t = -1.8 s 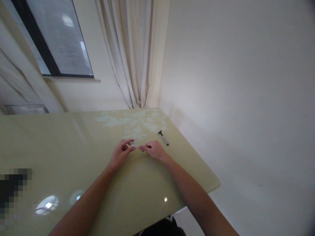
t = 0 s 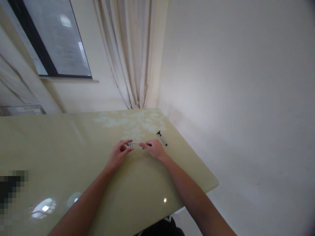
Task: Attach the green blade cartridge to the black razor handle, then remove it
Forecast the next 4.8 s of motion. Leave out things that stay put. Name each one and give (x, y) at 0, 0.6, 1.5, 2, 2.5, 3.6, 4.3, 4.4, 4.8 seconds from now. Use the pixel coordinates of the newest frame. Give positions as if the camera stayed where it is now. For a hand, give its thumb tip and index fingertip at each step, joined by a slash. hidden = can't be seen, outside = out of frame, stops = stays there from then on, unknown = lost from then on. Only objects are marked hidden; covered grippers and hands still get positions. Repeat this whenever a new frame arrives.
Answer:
white toothbrush with dark bristles: (140, 145) (138, 146) (142, 145) (142, 144) (141, 143) (143, 146) (143, 144) (142, 148) (170, 128)
right hand: (138, 144)/(144, 151) (138, 145)/(143, 152) (137, 145)/(143, 152) (136, 144)/(144, 153) (136, 144)/(145, 153) (135, 145)/(144, 154) (135, 145)/(143, 154) (134, 146)/(142, 155) (161, 128)/(156, 132)

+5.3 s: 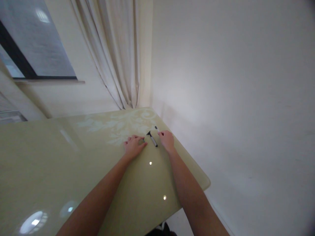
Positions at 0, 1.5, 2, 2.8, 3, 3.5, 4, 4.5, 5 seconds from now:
black and silver razor handle: (153, 140) (153, 140) (153, 140) (151, 136) (151, 136) (132, 146) (109, 147) (112, 151) (110, 149)
green blade cartridge: (142, 140) (142, 142) (142, 142) (142, 141) (139, 142) (96, 153) (95, 153) (94, 154) (89, 156)
green blade cartridge: (148, 132) (148, 132) (148, 132) (148, 133) (149, 133) (128, 142) (107, 142) stops
white toothbrush with dark bristles: (159, 133) (155, 136) (155, 136) (155, 136) (155, 136) (155, 136) (155, 136) (157, 138) (122, 145)
left hand: (146, 143)/(144, 139) (136, 137)/(135, 144) (125, 157)/(115, 170) (145, 144)/(143, 140) (139, 144)/(137, 142) (99, 153)/(97, 151) (98, 154)/(97, 151) (97, 153)/(96, 151) (113, 152)/(107, 162)
right hand: (159, 132)/(158, 136) (148, 138)/(151, 142) (128, 161)/(132, 163) (152, 136)/(153, 137) (152, 137)/(153, 137) (135, 147)/(135, 147) (110, 150)/(110, 149) (161, 135)/(162, 134) (136, 143)/(134, 141)

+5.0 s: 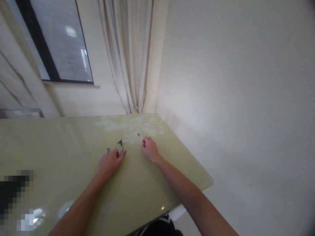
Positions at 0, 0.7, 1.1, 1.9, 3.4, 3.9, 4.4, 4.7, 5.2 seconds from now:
black and silver razor handle: (122, 148) (121, 150) (120, 149) (130, 143) (140, 154) (160, 139) (160, 139) (155, 139) (146, 143)
green blade cartridge: (120, 141) (119, 142) (118, 141) (132, 131) (133, 152) (149, 145) (154, 141) stops
white toothbrush with dark bristles: (142, 141) (133, 143) (133, 146) stops
left hand: (125, 151)/(119, 159) (124, 154)/(118, 162) (124, 154)/(117, 162) (130, 152)/(128, 157) (133, 157)/(134, 149) (149, 149)/(149, 143) (152, 147)/(147, 135) (120, 151)/(116, 143) (108, 155)/(106, 151)
right hand: (145, 145)/(143, 143) (133, 151)/(131, 147) (132, 150)/(132, 146) (142, 140)/(137, 145) (139, 152)/(138, 162) (161, 132)/(154, 137) (163, 131)/(157, 137) (156, 133)/(152, 140) (147, 139)/(143, 148)

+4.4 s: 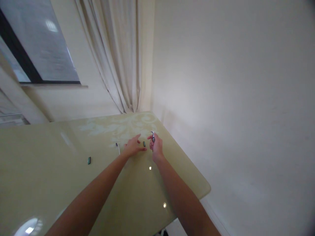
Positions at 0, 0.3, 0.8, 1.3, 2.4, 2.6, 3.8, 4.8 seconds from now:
black and silver razor handle: (153, 139) (147, 140) (135, 146) (132, 152) (130, 161) (130, 158) stops
green blade cartridge: (90, 160) (90, 160) (91, 160) (116, 156) (115, 164) (114, 158) (111, 158) (111, 159)
left hand: (144, 148)/(140, 136) (108, 156)/(105, 147) (94, 162)/(93, 156) (122, 159)/(123, 150) (122, 162)/(127, 160) (120, 161)/(124, 154) (120, 163)/(119, 152) (121, 163)/(120, 153)
right hand: (154, 131)/(149, 138) (147, 133)/(142, 142) (135, 142)/(132, 151) (124, 156)/(125, 157) (122, 164)/(121, 162) (122, 162)/(122, 157) (123, 160)/(123, 159) (123, 161)/(121, 159)

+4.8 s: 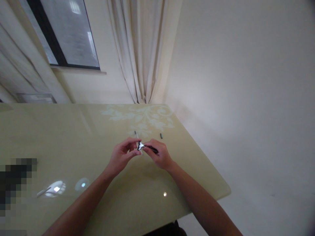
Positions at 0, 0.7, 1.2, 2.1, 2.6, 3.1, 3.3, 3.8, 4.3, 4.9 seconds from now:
black and silver razor handle: (149, 148) (149, 148) (149, 147) (148, 147) (146, 143) (145, 147) (144, 148) (149, 143) (147, 146) (174, 135)
green blade cartridge: (139, 146) (139, 146) (139, 145) (138, 144) (139, 138) (135, 141) (135, 142) (139, 140) (136, 142) (170, 129)
left hand: (142, 151)/(141, 141) (142, 151)/(141, 142) (141, 149)/(141, 141) (141, 149)/(140, 140) (138, 144)/(136, 140) (137, 143)/(137, 140) (137, 144)/(136, 141) (139, 145)/(136, 136) (139, 146)/(137, 140) (141, 155)/(144, 151)
right hand: (144, 149)/(142, 147) (143, 150)/(140, 149) (143, 148)/(141, 148) (142, 147)/(140, 149) (145, 143)/(141, 146) (142, 146)/(137, 150) (141, 147)/(137, 150) (144, 144)/(142, 144) (142, 148)/(139, 146) (172, 133)/(171, 135)

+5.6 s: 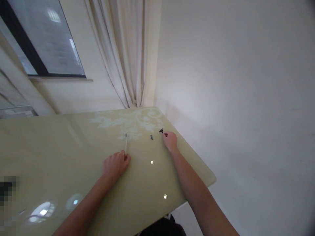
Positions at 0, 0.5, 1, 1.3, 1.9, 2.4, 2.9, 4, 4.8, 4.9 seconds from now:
green blade cartridge: (152, 137) (150, 137) (149, 137) (151, 137) (150, 135) (128, 150) (134, 151) (133, 152) stops
white toothbrush with dark bristles: (126, 147) (153, 133) (167, 126) (162, 127) (162, 126) (140, 138) (136, 140) stops
left hand: (127, 154)/(123, 161) (147, 146)/(144, 152) (150, 139)/(148, 133) (146, 140)/(146, 137) (149, 138)/(151, 135) (129, 152)/(127, 145) (134, 155)/(133, 147) (135, 155)/(131, 148) (136, 156)/(135, 153) (135, 156)/(135, 153)
right hand: (163, 134)/(163, 135) (148, 130)/(144, 139) (163, 123)/(161, 133) (157, 125)/(159, 136) (159, 125)/(158, 136) (135, 144)/(135, 150) (136, 150)/(132, 154) (134, 151)/(137, 153) stops

